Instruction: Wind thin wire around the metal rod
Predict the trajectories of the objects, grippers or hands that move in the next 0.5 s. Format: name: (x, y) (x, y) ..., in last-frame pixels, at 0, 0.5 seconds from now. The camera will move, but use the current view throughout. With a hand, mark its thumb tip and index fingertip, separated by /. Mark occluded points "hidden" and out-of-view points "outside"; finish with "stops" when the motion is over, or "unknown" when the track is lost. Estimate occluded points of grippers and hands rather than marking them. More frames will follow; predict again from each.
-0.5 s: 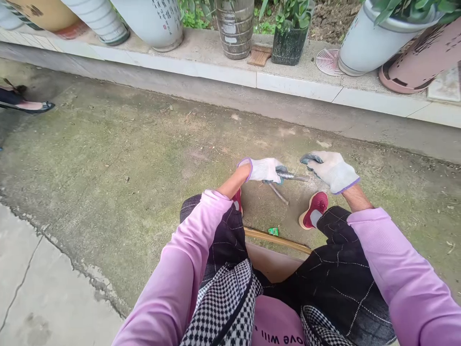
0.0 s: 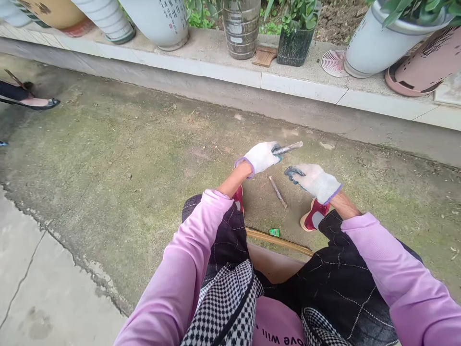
metal rod wound with thin wire: (287, 148) (304, 177)
left hand: (279, 159)/(279, 157) (289, 183)/(290, 181)

